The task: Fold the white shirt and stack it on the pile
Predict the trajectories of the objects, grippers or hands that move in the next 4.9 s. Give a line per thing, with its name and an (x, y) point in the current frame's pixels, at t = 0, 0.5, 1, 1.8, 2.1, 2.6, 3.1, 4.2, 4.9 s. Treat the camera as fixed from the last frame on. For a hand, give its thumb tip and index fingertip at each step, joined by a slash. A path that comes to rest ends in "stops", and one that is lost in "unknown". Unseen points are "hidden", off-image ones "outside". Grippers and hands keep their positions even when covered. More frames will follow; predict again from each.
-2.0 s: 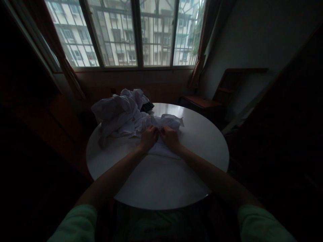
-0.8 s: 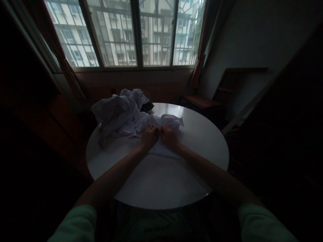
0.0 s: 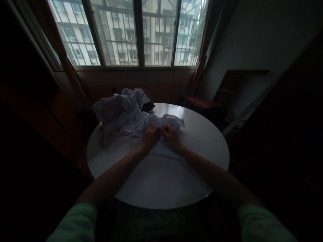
white shirt: (161, 132) (162, 132) (162, 132) (162, 131) (162, 131) (162, 129) (162, 128) (159, 125) (160, 123)
left hand: (160, 131)/(161, 132) (159, 131)/(160, 132) (160, 131)/(160, 131) (158, 130)/(160, 130) (154, 127)/(156, 128) (156, 128)/(157, 126) (163, 138)/(165, 138) (164, 139)/(161, 142) (166, 134)/(161, 137)
right hand: (163, 131)/(165, 131) (164, 130)/(165, 131) (163, 131)/(164, 130) (166, 129)/(166, 129) (170, 128)/(169, 127) (172, 126)/(170, 125) (175, 124)/(173, 126) (161, 130)/(165, 132) (163, 137)/(162, 134)

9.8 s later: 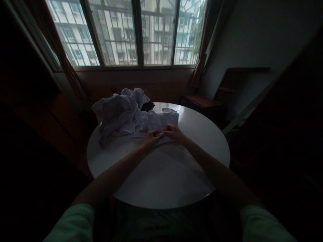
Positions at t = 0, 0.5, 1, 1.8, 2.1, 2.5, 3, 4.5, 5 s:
white shirt: (159, 122) (159, 122) (160, 122) (162, 121) (166, 125) (165, 136) (169, 145) (167, 143) (166, 142)
left hand: (166, 135)/(164, 135) (165, 135)/(164, 134) (164, 135)/(164, 134) (157, 125)/(156, 125) (147, 110)/(145, 110) (152, 119)/(150, 119) (165, 140)/(171, 132) (165, 135)/(164, 136) (164, 134)/(163, 135)
right hand: (164, 132)/(166, 132) (163, 133)/(165, 132) (164, 133)/(165, 133) (178, 118)/(179, 119) (194, 105)/(195, 108) (178, 117)/(180, 117) (173, 124)/(174, 122) (168, 133)/(166, 134) (167, 133)/(166, 134)

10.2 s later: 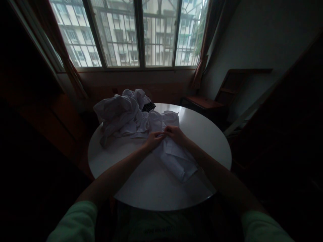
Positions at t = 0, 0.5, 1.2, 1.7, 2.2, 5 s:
right hand: (163, 133)/(165, 133) (163, 133)/(165, 133) (164, 134)/(166, 134) (165, 133)/(167, 134) (166, 133)/(168, 133) (177, 118)/(174, 125)

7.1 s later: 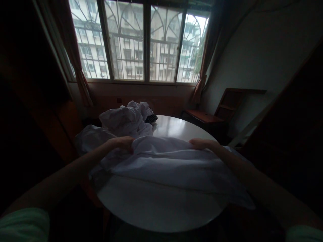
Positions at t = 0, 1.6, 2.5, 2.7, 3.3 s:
white shirt: (163, 158) (140, 123) (142, 127) stops

